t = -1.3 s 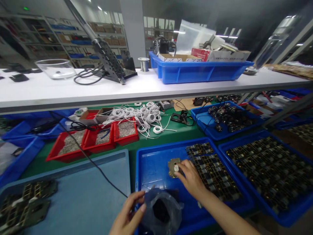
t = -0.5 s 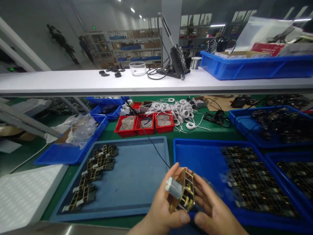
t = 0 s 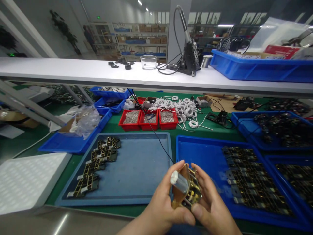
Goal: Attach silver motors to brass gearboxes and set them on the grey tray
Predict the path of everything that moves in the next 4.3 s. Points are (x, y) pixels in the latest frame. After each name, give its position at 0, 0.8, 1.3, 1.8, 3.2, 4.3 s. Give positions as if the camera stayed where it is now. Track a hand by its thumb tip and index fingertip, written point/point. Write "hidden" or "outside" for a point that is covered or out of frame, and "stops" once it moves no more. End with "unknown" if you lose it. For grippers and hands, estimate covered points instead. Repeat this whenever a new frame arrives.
brass gearbox with silver motor: (187, 188) (192, 177) (193, 175) (190, 182) (186, 195) (177, 202)
left hand: (191, 229)/(182, 166) (190, 197)/(186, 165) (191, 193)/(186, 164) (181, 194)/(179, 163) (174, 205)/(178, 193) (188, 224)/(180, 176)
right hand: (197, 206)/(193, 168) (202, 172)/(186, 169) (204, 169)/(184, 170) (196, 190)/(197, 165) (187, 212)/(197, 169) (195, 198)/(190, 182)

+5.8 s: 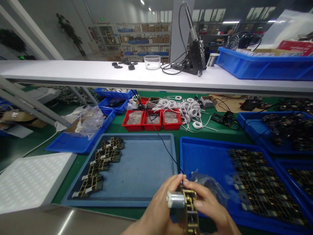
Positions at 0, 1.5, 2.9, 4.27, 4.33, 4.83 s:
brass gearbox with silver motor: (188, 209) (161, 196) (173, 195) hidden hidden hidden
left hand: (189, 228)/(181, 178) (167, 201)/(173, 192) (177, 207)/(183, 197) unknown
right hand: (195, 226)/(194, 205) (197, 185)/(198, 183) (184, 193)/(183, 201) (260, 198)/(260, 200) (256, 196)/(257, 197) (236, 173)/(240, 173)

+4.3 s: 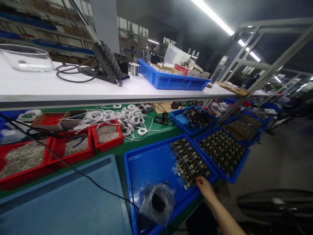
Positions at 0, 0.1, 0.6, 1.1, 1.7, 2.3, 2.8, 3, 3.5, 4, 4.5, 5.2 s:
brass gearbox with silver motor: hidden hidden (183, 170) (159, 188) outside outside outside outside outside outside outside outside
right hand: (194, 178)/(195, 179) (192, 177)/(193, 178) (179, 167)/(181, 165) (163, 188)/(170, 194) outside/(132, 227) outside/(122, 232) outside outside outside/(125, 234) outside/(130, 227) outside outside/(126, 229)

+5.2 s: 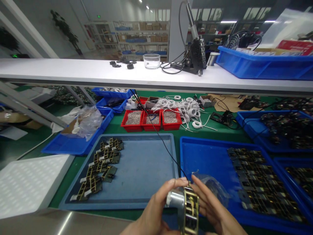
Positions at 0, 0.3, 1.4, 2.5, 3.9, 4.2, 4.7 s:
brass gearbox with silver motor: (188, 209) (188, 209) (169, 213) (168, 188) (103, 187) stops
left hand: outside/(173, 186) outside/(173, 185) outside/(157, 223) (180, 197)/(166, 168) (108, 190)/(106, 187) unknown
right hand: outside/(193, 178) (203, 216)/(187, 184) (204, 189)/(202, 189) (182, 197)/(182, 198) unknown

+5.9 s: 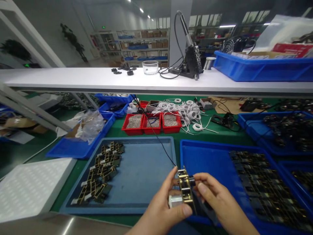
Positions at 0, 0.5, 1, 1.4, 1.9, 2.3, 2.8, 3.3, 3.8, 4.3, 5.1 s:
brass gearbox with silver motor: (184, 190) (190, 195) (192, 197) (192, 193) (187, 200) (188, 206) (188, 200) (188, 197) (188, 198) (186, 198) (187, 191)
left hand: (187, 208)/(178, 168) (180, 192)/(184, 178) (182, 192)/(184, 175) (183, 196)/(188, 196) (179, 192)/(180, 186) (175, 195)/(179, 184) outside/(173, 170) (198, 234)/(180, 173) outside/(180, 174) (201, 232)/(180, 175) (191, 212)/(180, 167)
right hand: (197, 183)/(191, 181) (196, 183)/(194, 188) (200, 188)/(198, 189) (203, 199)/(199, 192) (198, 210)/(194, 197) (196, 206)/(190, 201) (196, 205)/(192, 197) (195, 195)/(190, 191) (195, 195)/(190, 192) (193, 198)/(188, 194) (191, 204)/(190, 200)

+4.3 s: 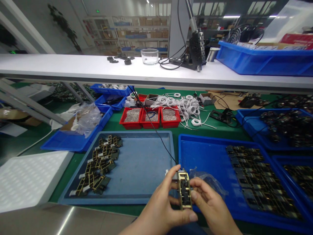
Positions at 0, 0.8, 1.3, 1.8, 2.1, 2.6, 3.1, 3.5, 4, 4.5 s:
brass gearbox with silver motor: (184, 190) (186, 184) (187, 188) (187, 190) (186, 190) (181, 190) (175, 186) (168, 186) (165, 180) (171, 189)
small black plastic sleeve: hidden hidden hidden hidden hidden hidden hidden hidden (209, 185) (178, 194)
left hand: (198, 222)/(178, 168) (189, 204)/(179, 161) (191, 210)/(181, 163) (192, 214)/(182, 163) (190, 213)/(182, 164) (188, 217)/(180, 164) (177, 205)/(177, 170) (172, 198)/(168, 169) (169, 183)/(163, 167) (183, 205)/(172, 171)
right hand: (191, 190)/(186, 187) (189, 196)/(188, 192) (190, 204)/(184, 186) (186, 203)/(187, 187) (185, 204)/(190, 189) (186, 203)/(188, 200) (201, 189)/(201, 188) (198, 189)/(198, 187) (209, 181)/(209, 186) (181, 197)/(179, 198)

